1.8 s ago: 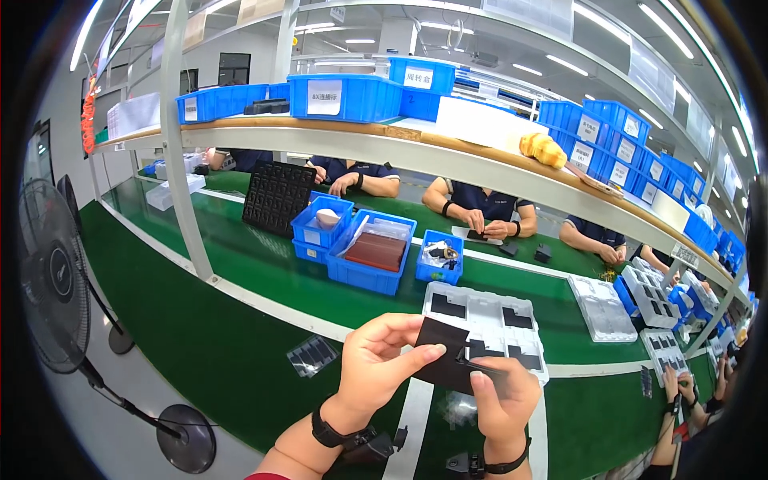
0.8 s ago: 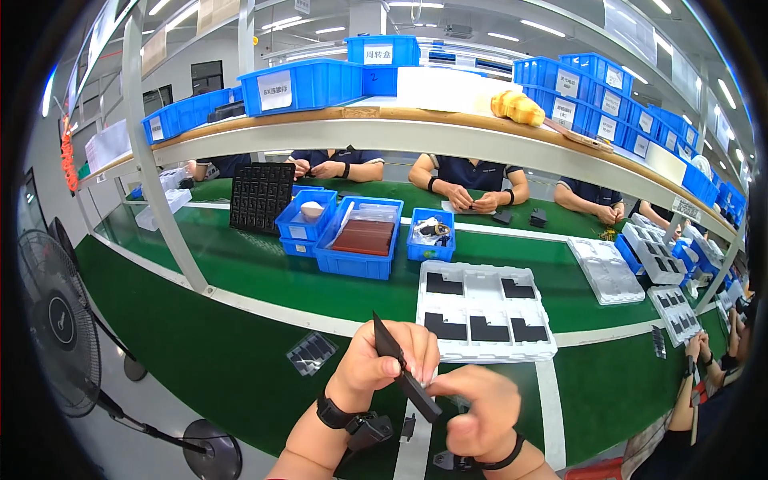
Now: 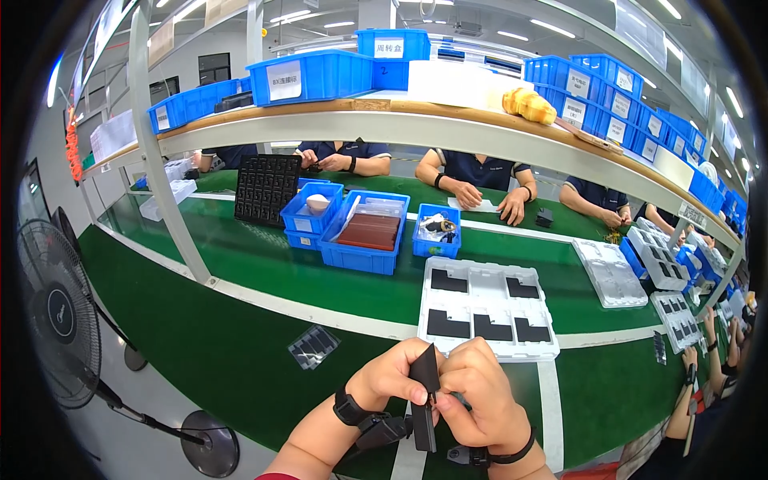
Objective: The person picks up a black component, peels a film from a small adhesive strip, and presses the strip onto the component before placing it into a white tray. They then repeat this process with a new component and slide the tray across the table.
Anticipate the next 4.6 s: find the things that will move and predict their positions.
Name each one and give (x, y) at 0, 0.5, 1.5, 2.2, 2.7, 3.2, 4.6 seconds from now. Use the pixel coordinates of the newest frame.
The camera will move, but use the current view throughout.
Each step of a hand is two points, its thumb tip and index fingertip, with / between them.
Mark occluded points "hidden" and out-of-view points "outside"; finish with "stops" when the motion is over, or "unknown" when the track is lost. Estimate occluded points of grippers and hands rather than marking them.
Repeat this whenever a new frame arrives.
black L-shaped battery: (425, 398) (427, 402) (435, 386) (436, 381) (430, 397) (433, 401) (418, 414)
left hand: (422, 401)/(428, 392) (419, 413)/(430, 397) (440, 396)/(440, 381) (442, 395)/(443, 378) (435, 414)/(421, 396) (432, 414)/(432, 399) (413, 423)/(421, 406)
right hand: (436, 396)/(441, 389) (438, 400)/(440, 395) (453, 393)/(463, 383) (461, 392)/(466, 384) (450, 397)/(456, 394) (452, 397)/(457, 395) (429, 418)/(446, 407)

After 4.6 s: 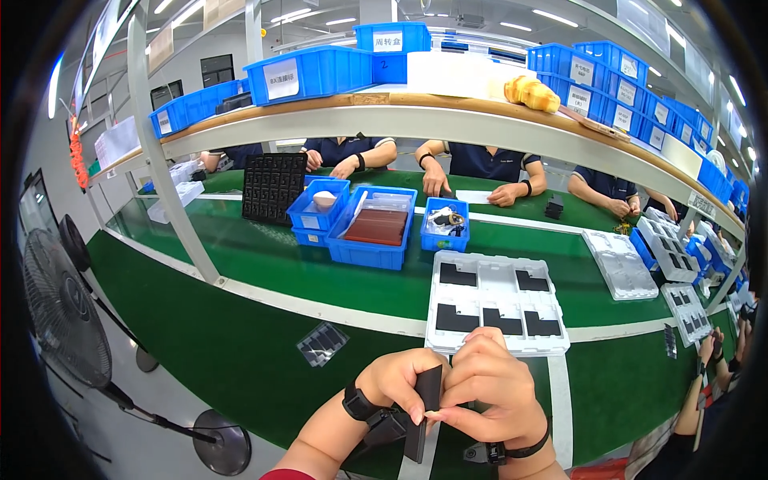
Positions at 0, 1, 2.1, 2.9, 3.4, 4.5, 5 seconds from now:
black L-shaped battery: (422, 412) (432, 433) (437, 345) (457, 365) (461, 357) (449, 380) (448, 372)
left hand: (418, 421)/(426, 404) (413, 439)/(439, 437) (401, 426)/(440, 265) (461, 415)/(463, 294) (416, 417)/(463, 291) (423, 351)/(454, 342) (416, 332)/(455, 334)
right hand: (434, 417)/(451, 405) (449, 444)/(449, 392) (452, 359)/(435, 334) (482, 354)/(474, 341) (482, 334)/(469, 326) (465, 370)/(459, 329) (465, 364)/(468, 336)

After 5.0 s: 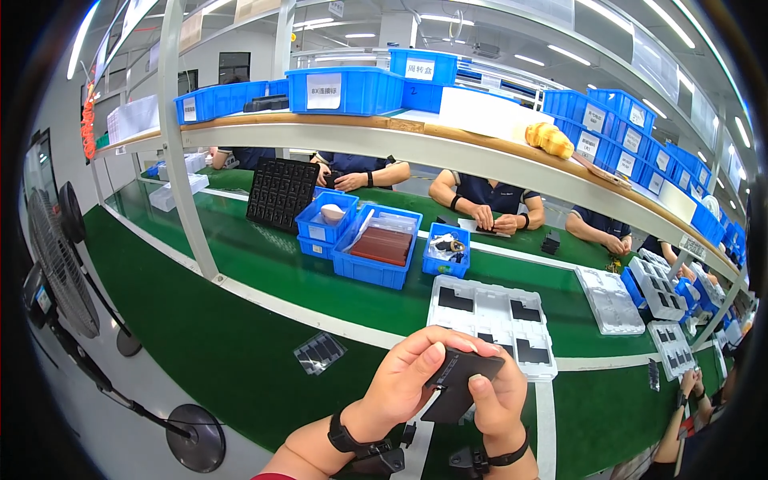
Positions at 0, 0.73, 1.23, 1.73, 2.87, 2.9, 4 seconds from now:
black L-shaped battery: (457, 384) (448, 377) (463, 371) (470, 381) (453, 369) (454, 369) (453, 347)
left hand: (435, 344)/(468, 349) (425, 331)/(439, 339) (436, 346)/(440, 345) (448, 382)/(431, 294) (443, 369)/(445, 336) (443, 368)/(443, 335) (431, 314)/(439, 321)
right hand: (472, 378)/(474, 353) (459, 372)/(460, 371) (475, 365)/(477, 363) (477, 356)/(454, 370) (494, 362)/(497, 348) (494, 362)/(497, 349) (482, 354)/(494, 343)

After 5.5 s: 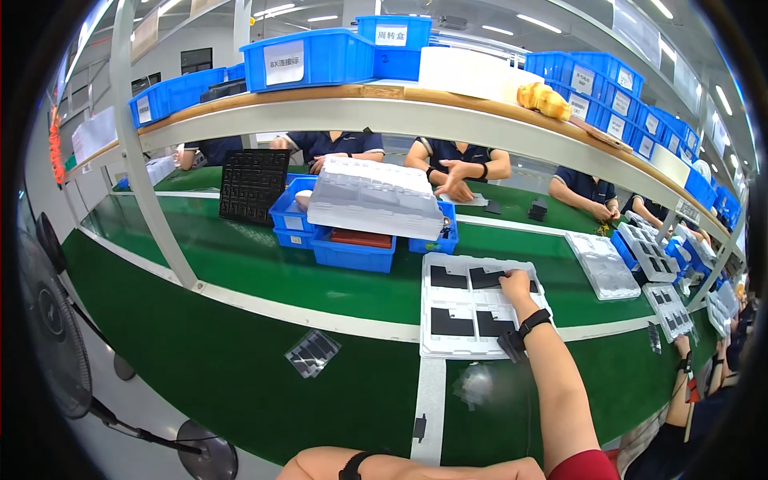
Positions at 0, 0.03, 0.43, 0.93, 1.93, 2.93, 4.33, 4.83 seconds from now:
black L-shaped battery: (532, 286) (532, 286) (532, 286) (532, 286) (532, 286) (532, 286) (532, 286) (514, 283)
small black adhesive strip: (419, 427) (419, 427) (419, 427) (426, 411) (440, 379) (452, 398) (433, 404) (433, 404)
left hand: outside outside outside (441, 408)/(452, 394) (436, 372)/(435, 377) (449, 391)/(446, 392) (434, 390)/(425, 379) (434, 398)/(423, 386)
right hand: (500, 277)/(504, 274) (498, 278)/(503, 275) (488, 290)/(494, 281) (420, 442)/(415, 389) (457, 383)/(465, 362) (455, 385)/(460, 381) (530, 285)/(529, 283) (533, 284)/(530, 276)

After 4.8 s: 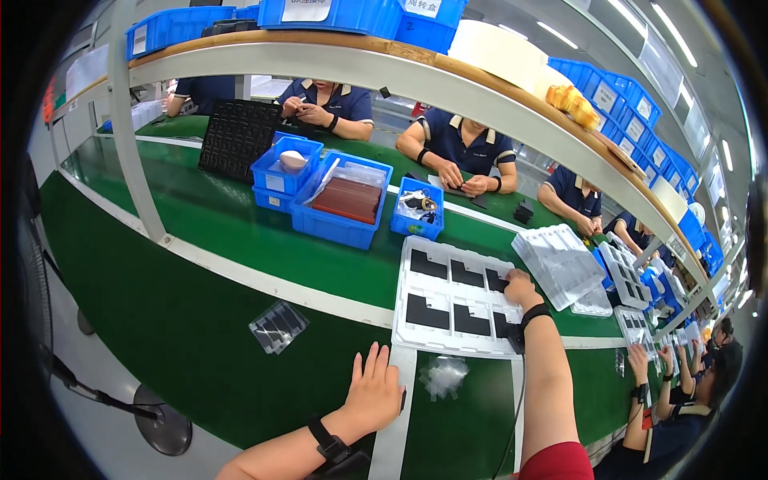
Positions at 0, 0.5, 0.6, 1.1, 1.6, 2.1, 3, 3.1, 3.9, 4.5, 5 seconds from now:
black L-shaped battery: (497, 282) (504, 281) (495, 286) (422, 384) (422, 404) (427, 402) (419, 405) (418, 405) (429, 390) (433, 391) (440, 401)
left hand: (400, 389)/(391, 375) (408, 380)/(405, 360) (406, 373)/(404, 353) (387, 349)/(404, 351) (395, 371)/(410, 377) (396, 369)/(420, 374) (384, 378)/(416, 358) (383, 378)/(415, 358) (410, 384)/(415, 356) (412, 381)/(402, 391) (417, 390)/(406, 399)
right hand: (509, 285)/(507, 277) (512, 292)/(516, 286) (503, 294)/(507, 292) (441, 376)/(436, 374) (438, 399)/(434, 395) (440, 396)/(435, 393) (433, 401)/(429, 397) (433, 401)/(429, 397) (440, 385)/(435, 383) (476, 382)/(428, 380) (486, 390)/(422, 377)

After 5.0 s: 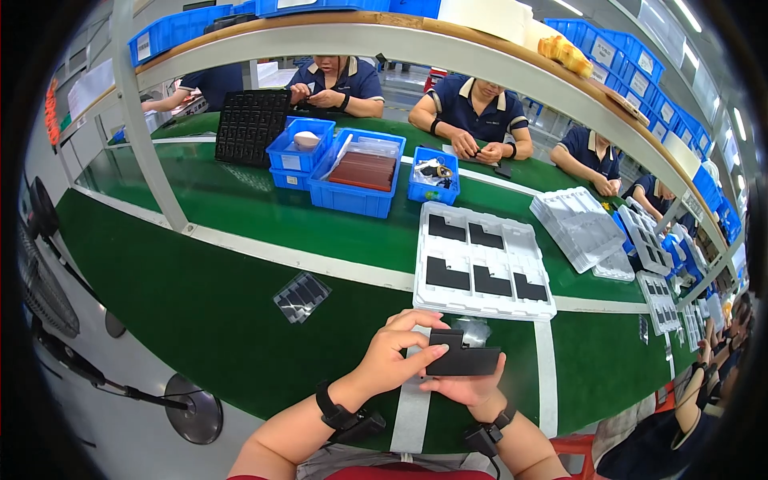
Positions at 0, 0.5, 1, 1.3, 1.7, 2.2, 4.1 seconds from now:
black L-shaped battery: (458, 356) (452, 366) (444, 386) (447, 391) stops
left hand: (437, 350)/(426, 360) (405, 355)/(401, 347) (407, 374)/(420, 351) (409, 384)/(421, 361) unknown
right hand: (507, 350)/(443, 338) (454, 396)/(460, 354) (443, 412)/(443, 372) (447, 418)/(443, 379) (445, 422)/(439, 385) stops

